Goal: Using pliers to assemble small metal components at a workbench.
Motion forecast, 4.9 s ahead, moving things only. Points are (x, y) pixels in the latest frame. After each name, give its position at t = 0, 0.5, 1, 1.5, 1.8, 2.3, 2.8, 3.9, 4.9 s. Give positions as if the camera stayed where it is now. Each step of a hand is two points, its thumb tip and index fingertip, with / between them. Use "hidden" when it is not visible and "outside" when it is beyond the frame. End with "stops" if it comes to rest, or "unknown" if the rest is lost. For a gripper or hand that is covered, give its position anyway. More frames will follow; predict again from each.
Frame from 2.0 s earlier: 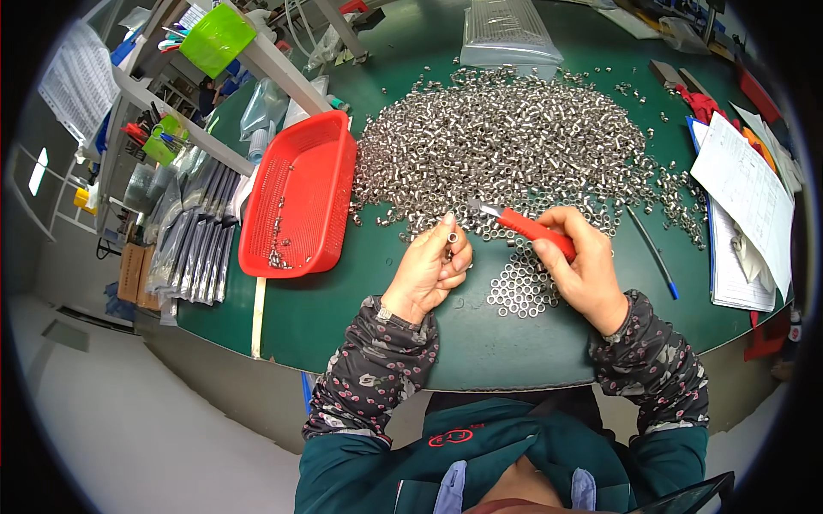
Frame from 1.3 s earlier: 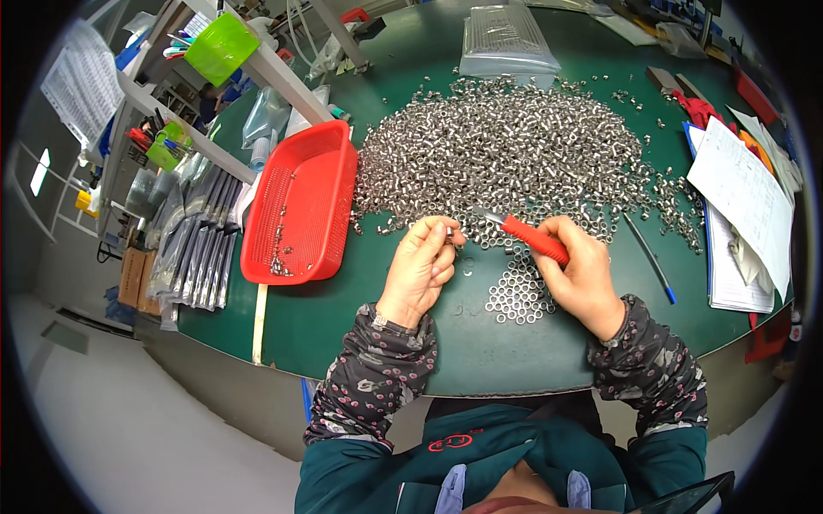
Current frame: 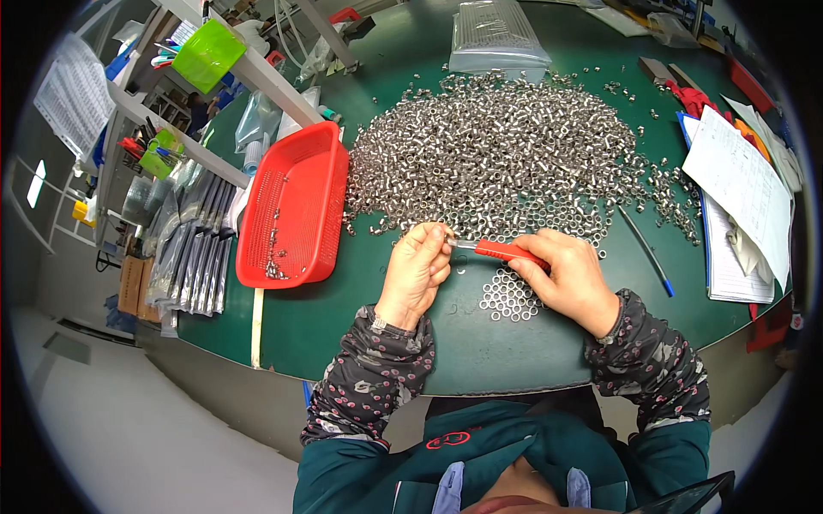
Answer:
small metal ring: (449, 239) (447, 240) (446, 240) (446, 241) (445, 242) (443, 245) (444, 248) (451, 258) (459, 256)
left hand: (433, 227)/(446, 232) (433, 226)/(446, 234) (437, 226)/(443, 237) (436, 225)/(442, 240) (433, 223)/(444, 238) (436, 223)/(444, 243) (439, 225)/(439, 251) (456, 236)/(444, 263) (460, 239)/(448, 266)
right hand: (514, 265)/(519, 249) (516, 265)/(520, 246) (516, 264)/(522, 246) (517, 266)/(523, 247) (518, 266)/(523, 248) (518, 268)/(522, 248) (519, 270)/(520, 248) (525, 265)/(525, 245) (535, 248)/(527, 229)

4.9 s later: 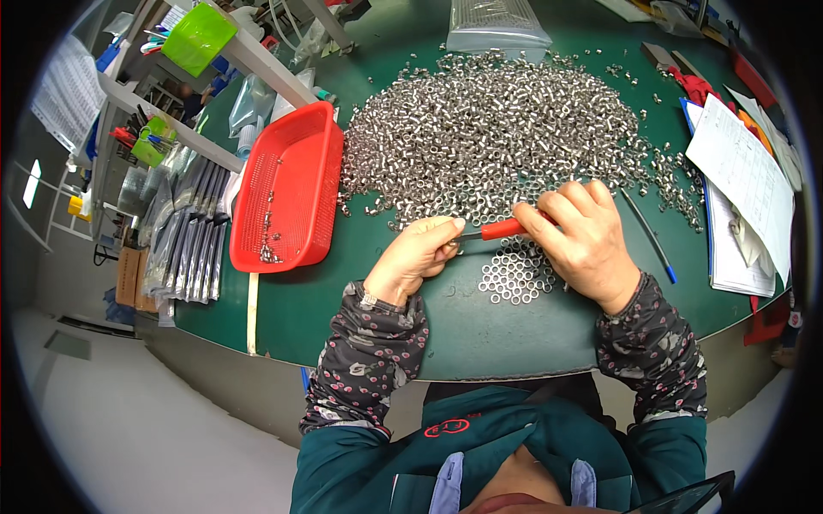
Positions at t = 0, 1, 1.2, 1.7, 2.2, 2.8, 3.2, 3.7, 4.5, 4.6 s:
small metal ring: (458, 238) (450, 223) (450, 224) (450, 225) (453, 224) (454, 223) (452, 223) (437, 215) (441, 222) (442, 222)
left hand: (459, 220)/(447, 247) (436, 209)/(445, 211) (435, 211)/(444, 214) (437, 213)/(446, 216) (441, 214)/(449, 218) (441, 208)/(452, 221) (440, 206)/(452, 221) (422, 195)/(439, 222) stops
right hand: (536, 229)/(528, 210) (520, 243)/(525, 231) (521, 243)/(526, 230) (522, 242)/(528, 224) (527, 242)/(532, 222) (529, 241)/(531, 219) (529, 241)/(531, 219) (531, 239)/(532, 216) (527, 243)/(529, 221) (526, 243)/(529, 221)

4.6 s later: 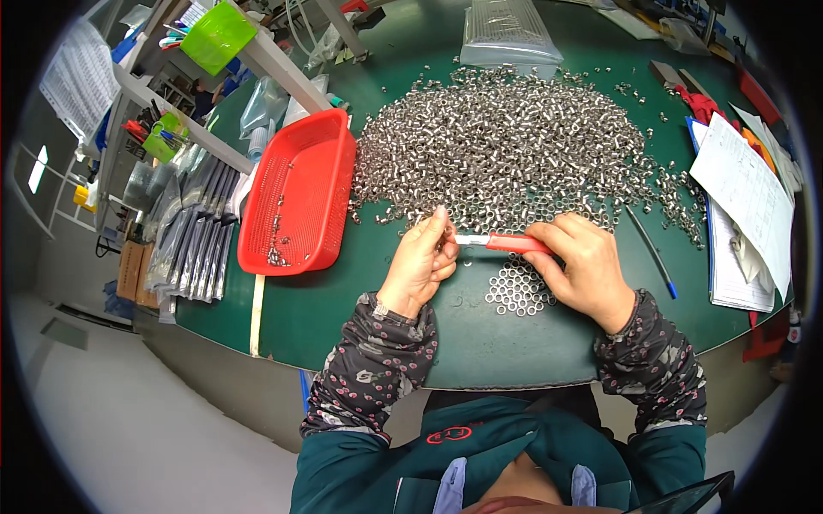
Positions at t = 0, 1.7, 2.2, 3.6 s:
red utility knife: (512, 243) hidden (531, 226) hidden
small metal ring: (449, 233) hidden (314, 209) (314, 209)
left hand: (434, 207)/(448, 234) (276, 163)/(288, 157) (393, 229)/(389, 230) (455, 211)/(456, 204)

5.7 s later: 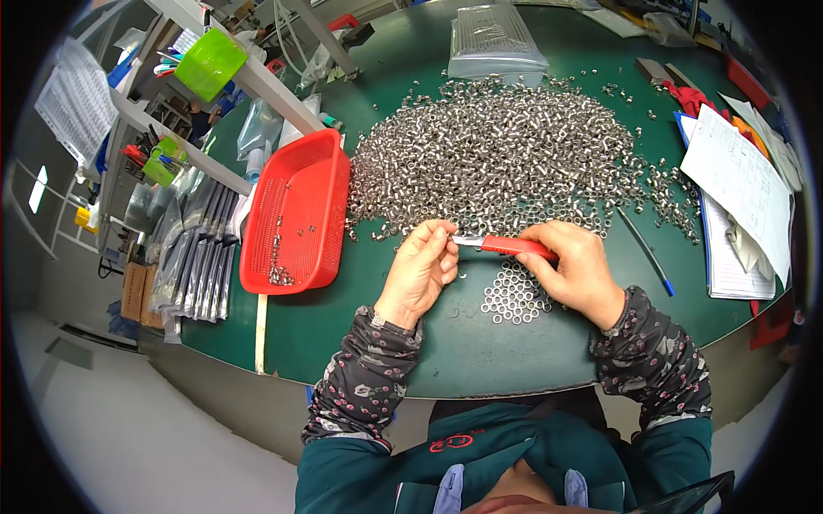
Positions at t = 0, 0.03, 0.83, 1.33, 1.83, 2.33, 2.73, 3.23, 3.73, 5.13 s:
left hand: (437, 229)/(450, 230) (437, 229)/(450, 230) (439, 230)/(449, 238) (436, 229)/(447, 239) (437, 226)/(443, 246) (440, 227)/(448, 247) (444, 229)/(444, 251) (438, 227)/(445, 252) (436, 228)/(443, 234) (441, 231)/(452, 238)

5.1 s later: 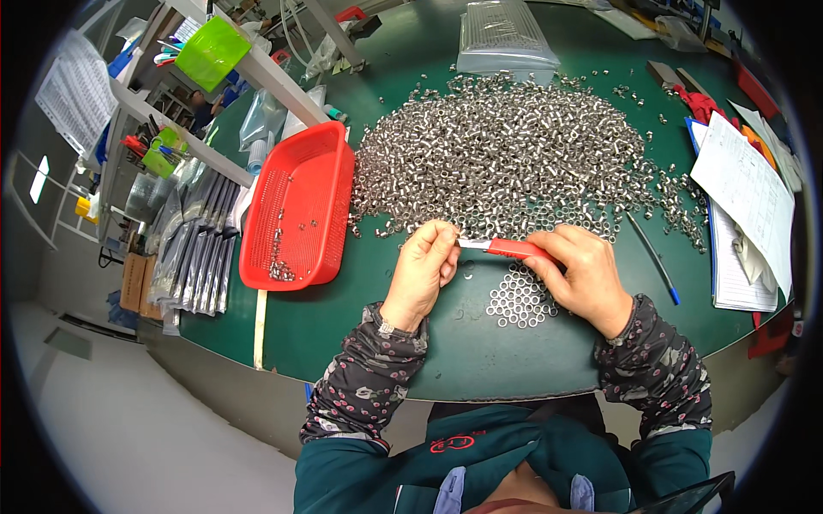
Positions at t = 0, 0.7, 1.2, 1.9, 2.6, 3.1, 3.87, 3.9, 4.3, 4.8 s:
small metal ring: (458, 239) (457, 241) (456, 239) (455, 248) (459, 253) (465, 259) (460, 242) (460, 241) (460, 231) (457, 237)
left hand: (447, 229)/(458, 236) (447, 229)/(455, 249) (443, 226)/(454, 248) (449, 230)/(450, 258) (459, 238)/(445, 267) (466, 248)/(446, 273) (454, 233)/(458, 258) (451, 231)/(460, 253) (447, 232)/(453, 224) (450, 238)/(453, 230)

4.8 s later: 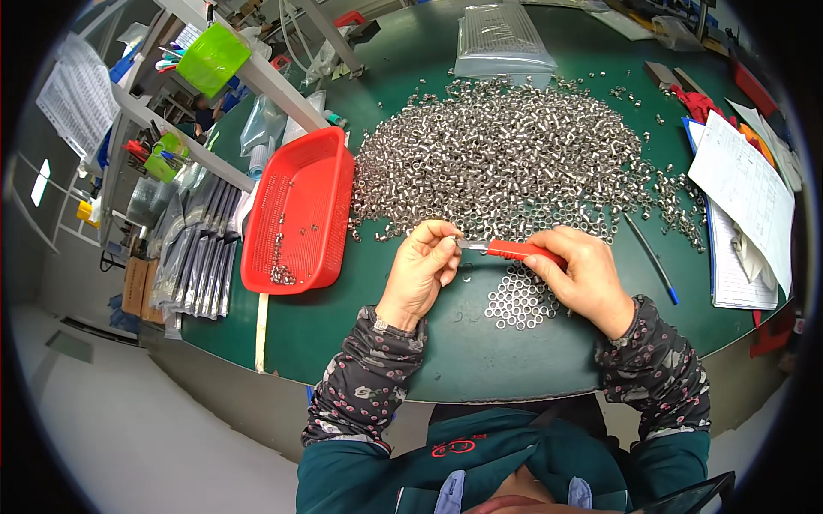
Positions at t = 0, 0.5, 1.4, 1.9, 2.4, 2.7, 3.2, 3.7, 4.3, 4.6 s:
red utility knife: (512, 251) (514, 245) (505, 271) (520, 236) (519, 234) (519, 234) (517, 237) (514, 239) (509, 253) (500, 258)
small metal ring: (455, 240) (457, 241) (432, 227) (423, 238) hidden hidden hidden hidden hidden hidden
left hand: (448, 241)/(451, 233) (448, 238)/(454, 234) (417, 219)/(437, 237) (407, 222)/(421, 227) (443, 256)/(439, 248) (456, 263)/(452, 257) (436, 252)/(432, 246) (447, 261)/(446, 249) (479, 273)/(482, 261) (479, 276)/(476, 262)
right hand: (529, 260)/(531, 249) (532, 257)/(538, 239) (532, 278)/(527, 261) (549, 246)/(548, 225) stops

